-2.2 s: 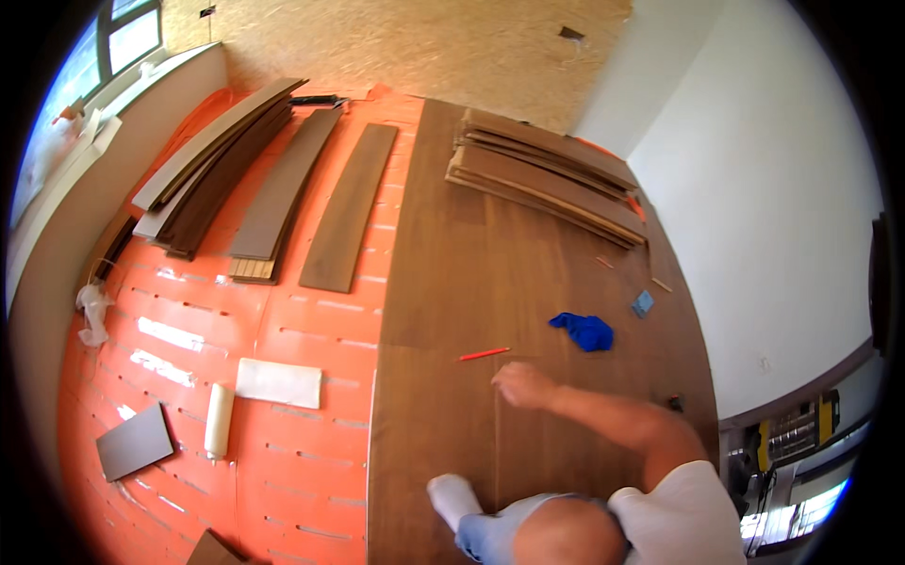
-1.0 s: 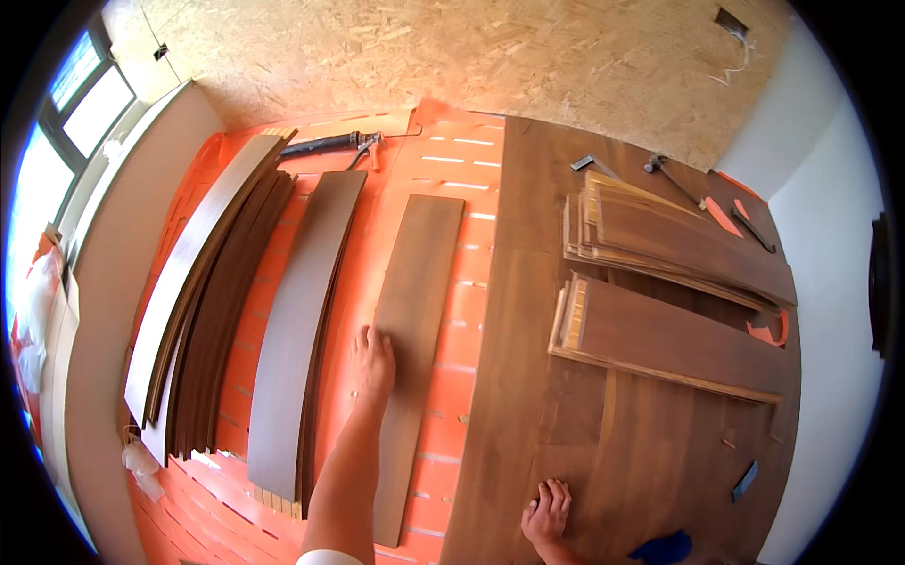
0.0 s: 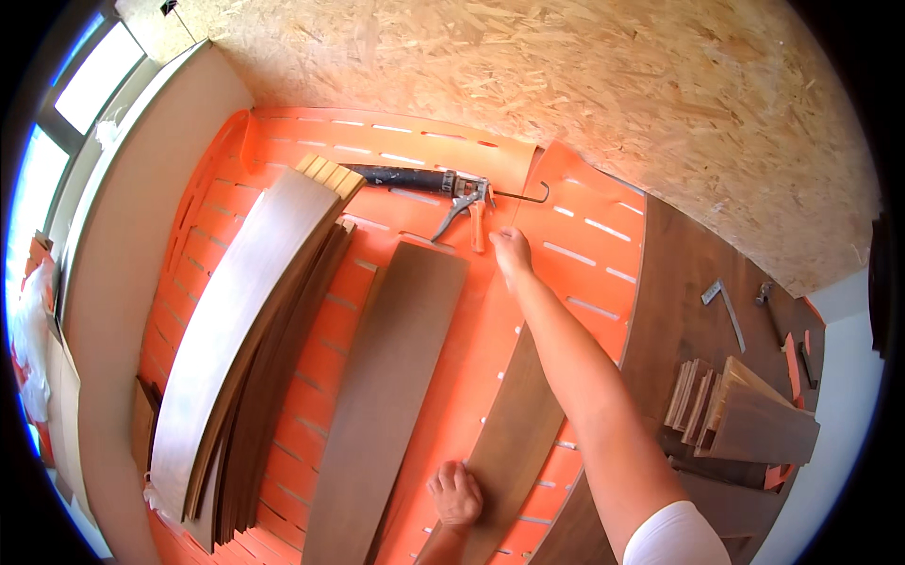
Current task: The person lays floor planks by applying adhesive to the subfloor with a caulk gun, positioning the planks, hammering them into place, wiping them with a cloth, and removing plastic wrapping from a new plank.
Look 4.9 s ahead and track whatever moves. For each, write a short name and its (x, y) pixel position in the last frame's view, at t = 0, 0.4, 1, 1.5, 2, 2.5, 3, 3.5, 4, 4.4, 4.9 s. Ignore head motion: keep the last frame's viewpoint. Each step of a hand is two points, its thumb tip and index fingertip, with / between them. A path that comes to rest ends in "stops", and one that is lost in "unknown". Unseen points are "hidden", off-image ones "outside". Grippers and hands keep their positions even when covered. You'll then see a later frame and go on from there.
black caulk gun with orange handle: (431, 181) (408, 169) (500, 185) (675, 513) outside hidden hidden hidden hidden hidden hidden
left hand: (468, 476)/(461, 464) (472, 479)/(461, 464) (473, 476)/(462, 463) (468, 466)/(453, 454) outside unknown
right hand: (498, 234)/(500, 236) (462, 190)/(461, 196) (546, 297)/(553, 234) outside/(693, 554) unknown

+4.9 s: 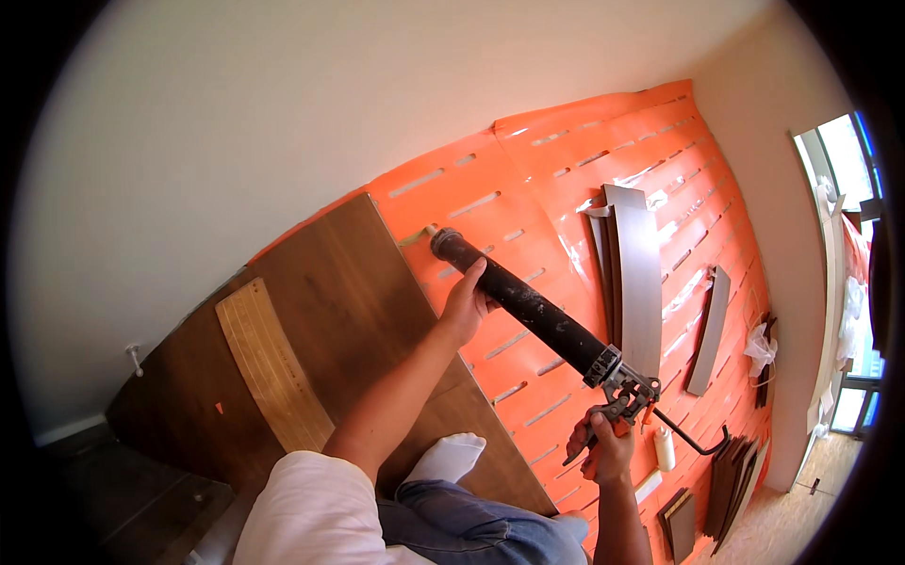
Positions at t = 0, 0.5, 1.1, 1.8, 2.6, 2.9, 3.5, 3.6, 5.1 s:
black caulk gun with orange handle: (557, 328) (577, 323) (601, 310) (581, 438) (566, 486) (567, 496) (573, 494) (574, 492) (576, 501)
left hand: (480, 260)/(499, 269) (504, 249)/(522, 261) (544, 236)/(556, 249) (562, 376)/(563, 377) (552, 441)/(552, 445) (561, 454)/(558, 459) (564, 444)/(562, 453) stops
right hand: (598, 414)/(589, 425) (617, 406)/(599, 403) (632, 394)/(614, 400) (617, 532)/(585, 516) outside/(566, 564) outside outside outside outside

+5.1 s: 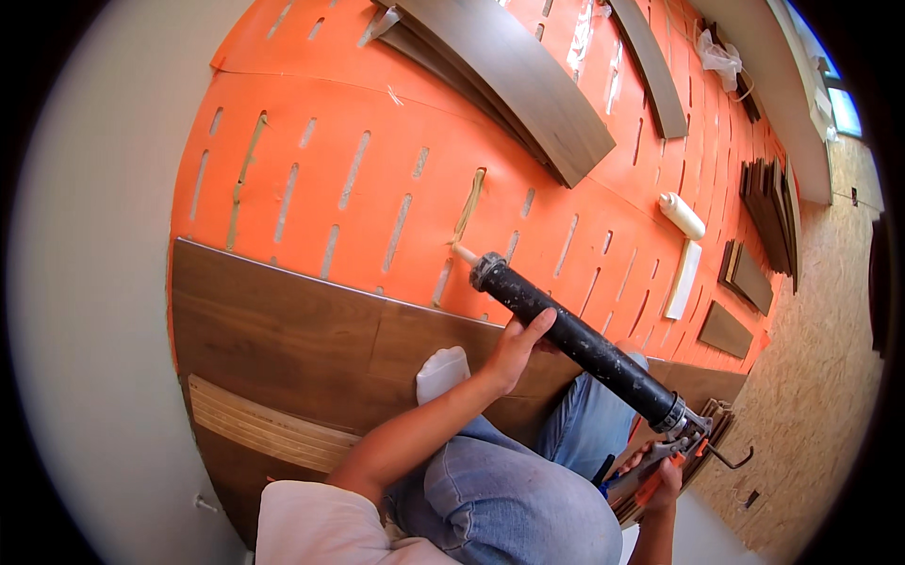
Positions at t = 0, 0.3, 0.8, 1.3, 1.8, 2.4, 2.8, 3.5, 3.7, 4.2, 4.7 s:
black caulk gun with orange handle: (608, 364) (605, 372) (597, 378) (604, 361) (609, 350) (614, 392) (614, 396) (655, 381) (656, 377) (646, 393) (637, 421)
left hand: (545, 312)/(556, 316) (541, 323)/(552, 329) (540, 341)/(553, 347) (546, 334)/(560, 336) (549, 319)/(561, 321) (584, 344)/(587, 355) (592, 342)/(590, 350) (639, 318)/(634, 331) (640, 312)/(635, 327) (631, 327)/(625, 344) (623, 360)/(617, 375)
right hand: (666, 458)/(646, 451) (664, 460)/(645, 455) (673, 457)/(659, 455) (713, 435)/(693, 431) (688, 454)/(667, 454) (642, 487)/(633, 472) (630, 488)/(618, 476) (657, 474)/(644, 463) (661, 466)/(644, 458) (655, 479)/(629, 478) (649, 507)/(624, 503)

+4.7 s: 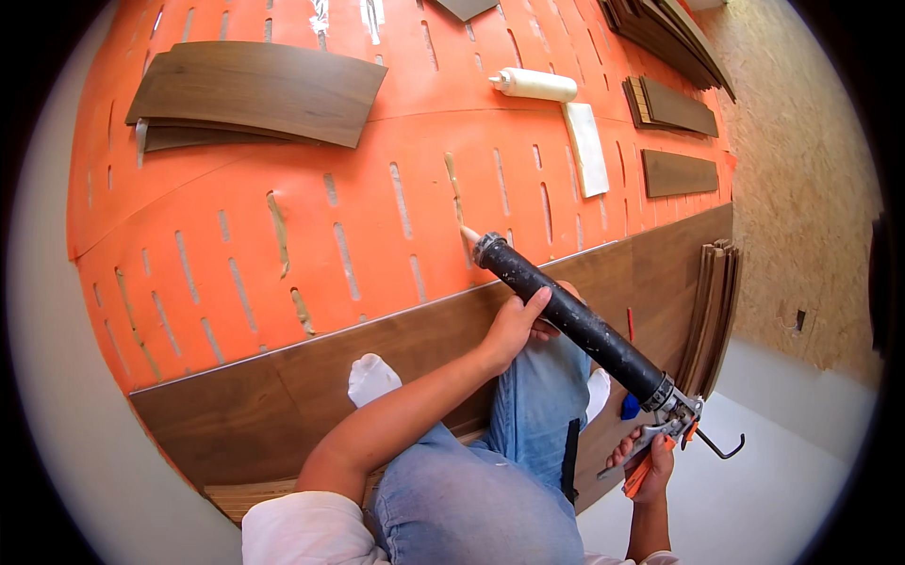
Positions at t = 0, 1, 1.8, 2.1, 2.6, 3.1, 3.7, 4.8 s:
black caulk gun with orange handle: (605, 345) (618, 371) (680, 333) (701, 319) (695, 268) (625, 124) outside outside
left hand: (547, 287)/(556, 302) (544, 315)/(559, 335) (426, 388)/(428, 382) (415, 377)/(419, 372) (405, 377)/(409, 372) (405, 374)/(409, 363) (402, 364)/(403, 347) (345, 346)/(337, 329)
right hand: (668, 431)/(637, 436) (721, 452)/(663, 445) (700, 462)/(699, 423) (718, 453)/(719, 410) (722, 396)/(717, 354) (671, 237)/(655, 204) (431, 24)/(412, 3) (640, 184)/(637, 194)

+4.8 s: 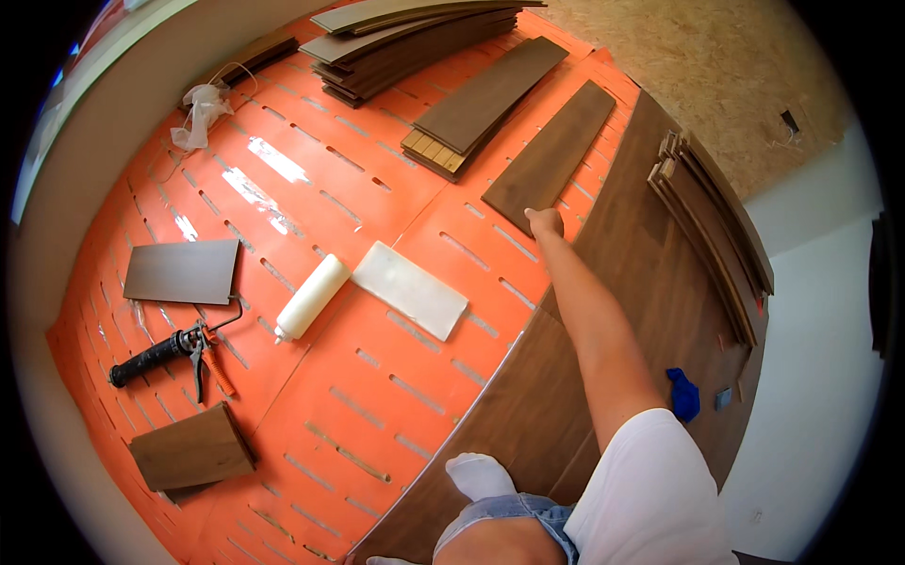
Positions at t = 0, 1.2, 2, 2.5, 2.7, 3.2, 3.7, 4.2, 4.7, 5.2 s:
small stack of long brown floor planks: (488, 102) (488, 102) (488, 102) (488, 102) (490, 104) (485, 110) (481, 120) stops
left hand: (356, 552)/(346, 544) (315, 508)/(309, 499) (305, 503)/(301, 496) (303, 513)/(299, 507) (302, 518)/(299, 511) (301, 527)/(297, 522) (295, 520)/(292, 512) (297, 516)/(295, 508) (301, 510)/(298, 501) (308, 535)/(306, 525)
right hand: (528, 210)/(538, 218) (531, 194)/(535, 199) (453, 157)/(473, 156) (461, 156)/(480, 163) (457, 163)/(478, 169) (452, 186)/(456, 193) (438, 208)/(463, 200) (432, 203)/(463, 176) (447, 227)/(459, 202) (543, 413)/(539, 400)

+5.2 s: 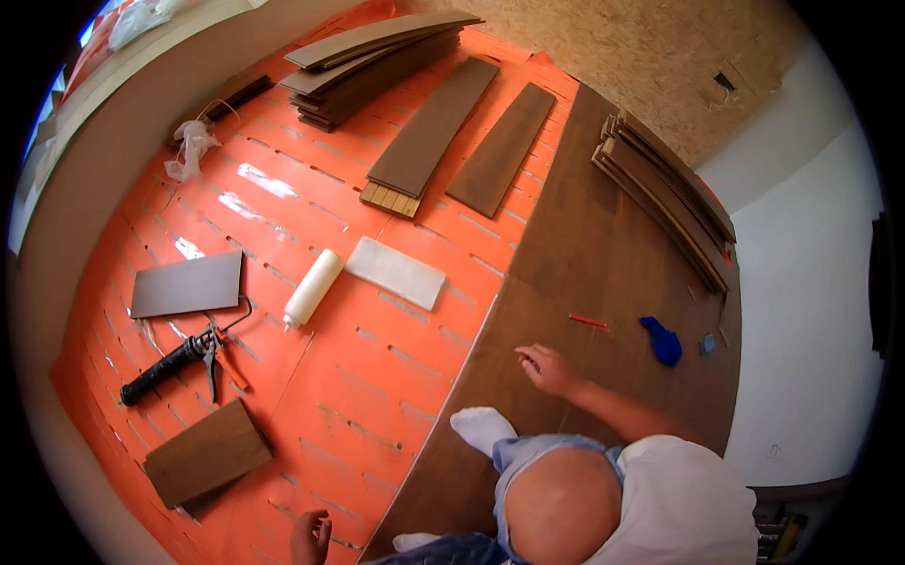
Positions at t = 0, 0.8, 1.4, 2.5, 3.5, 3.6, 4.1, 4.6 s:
left hand: (332, 523)/(328, 514) (366, 363)/(361, 350) (470, 238)/(464, 232) (468, 218)/(467, 224) stops
right hand: (527, 364)/(521, 353) (508, 206)/(512, 190) (494, 156)/(497, 141) (489, 236)/(501, 210) (498, 220)/(499, 215) (495, 221)/(494, 223) (481, 217)/(484, 223) (482, 212)/(485, 219)

